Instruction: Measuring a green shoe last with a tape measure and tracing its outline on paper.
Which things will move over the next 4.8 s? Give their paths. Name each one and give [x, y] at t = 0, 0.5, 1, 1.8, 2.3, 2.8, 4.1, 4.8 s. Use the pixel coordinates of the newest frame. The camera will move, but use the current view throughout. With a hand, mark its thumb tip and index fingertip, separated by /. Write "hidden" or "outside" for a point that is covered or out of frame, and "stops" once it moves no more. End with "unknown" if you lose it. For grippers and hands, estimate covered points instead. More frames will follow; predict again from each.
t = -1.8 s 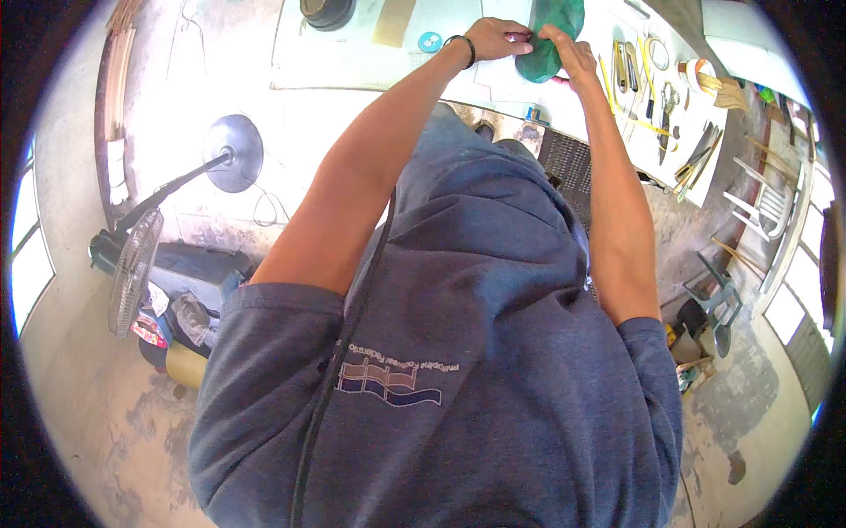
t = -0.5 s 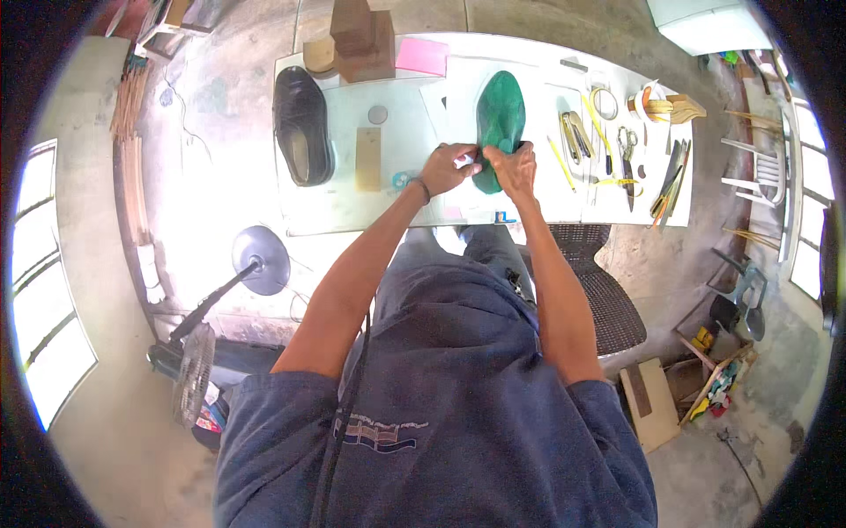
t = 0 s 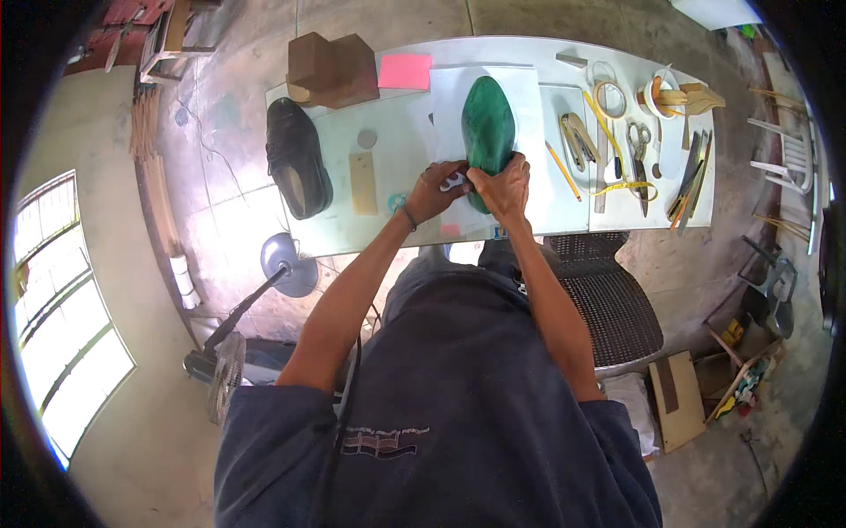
yellow pencil: [563, 172] [563, 172] [563, 172] [563, 172] [555, 197] [506, 256] [489, 229] [487, 230]
left hand: [470, 190]/[468, 165] [470, 190]/[469, 162] [471, 189]/[473, 164] [461, 185]/[461, 156] [475, 169]/[459, 148] [482, 242]/[493, 221] [497, 182]/[467, 151] [498, 187]/[466, 154]
right hand: [470, 173]/[511, 160] [470, 176]/[513, 161] [473, 175]/[514, 161] [528, 182]/[549, 173] [576, 224]/[580, 224] [517, 262]/[519, 252] [500, 229]/[502, 224] [496, 228]/[499, 225]

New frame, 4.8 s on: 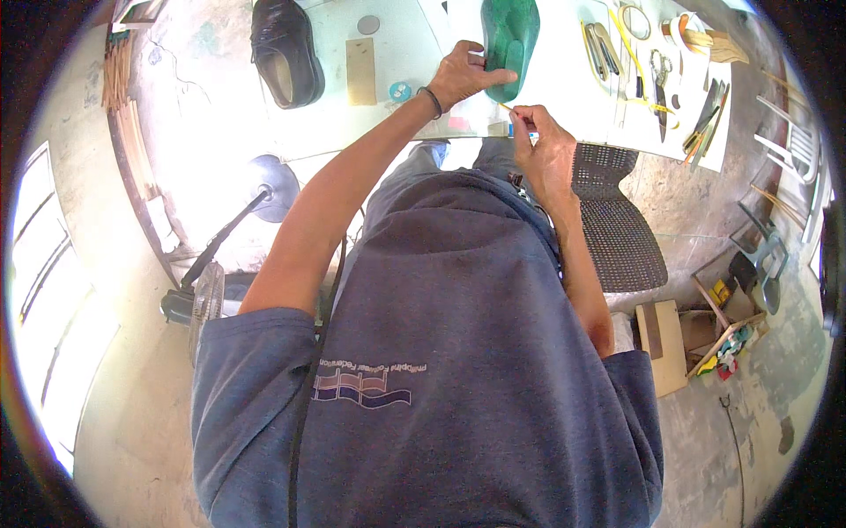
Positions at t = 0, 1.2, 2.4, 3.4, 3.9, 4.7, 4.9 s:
green shoe last: [509, 41] [511, 22] [506, 34] [506, 40] stops
yellow pencil: [513, 112] [640, 73] outside outside outside outside outside
left hand: [516, 81]/[477, 51] [523, 53]/[504, 10] [517, 72]/[476, 15] stops
right hand: [516, 119]/[520, 116] [626, 124]/[629, 105] outside outside outside outside outside

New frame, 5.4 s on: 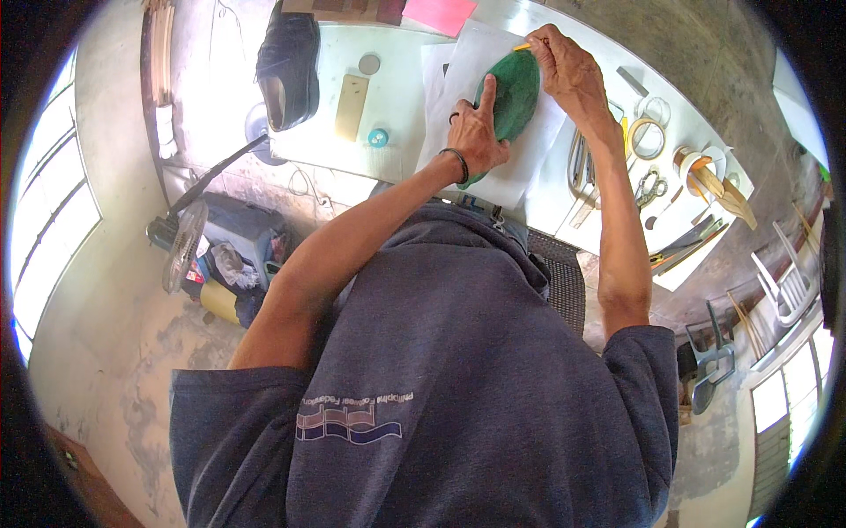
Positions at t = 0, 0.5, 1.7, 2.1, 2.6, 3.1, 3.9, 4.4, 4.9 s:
green shoe last: [508, 106] hidden [430, 115] [434, 106] [437, 109] [432, 116] stops
yellow pencil: [526, 46] [517, 51] [612, 149] stops
right hand: [531, 41]/[536, 39] [526, 45]/[531, 44] [592, 178]/[597, 173] [492, 190]/[496, 167] [489, 188]/[501, 166] [554, 177]/[559, 180] [546, 169]/[551, 178] stops

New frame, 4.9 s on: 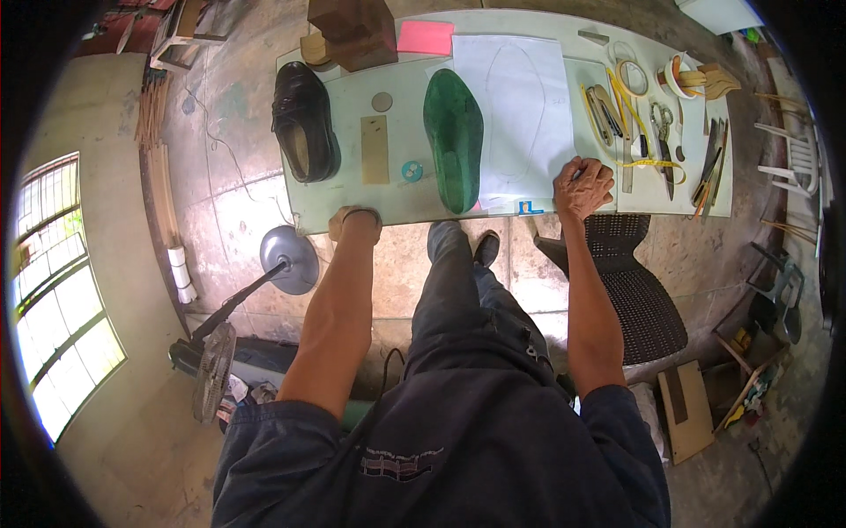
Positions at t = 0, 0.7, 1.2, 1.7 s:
green shoe last: [453, 137] [453, 137] [456, 130] [466, 171]
left hand: [344, 213]/[351, 209] [345, 213]/[355, 209] [393, 243]/[394, 241] [429, 134]/[464, 130]
right hand: [577, 160]/[583, 167] [580, 164]/[587, 166] [441, 171]/[487, 134] [491, 167]/[474, 150]

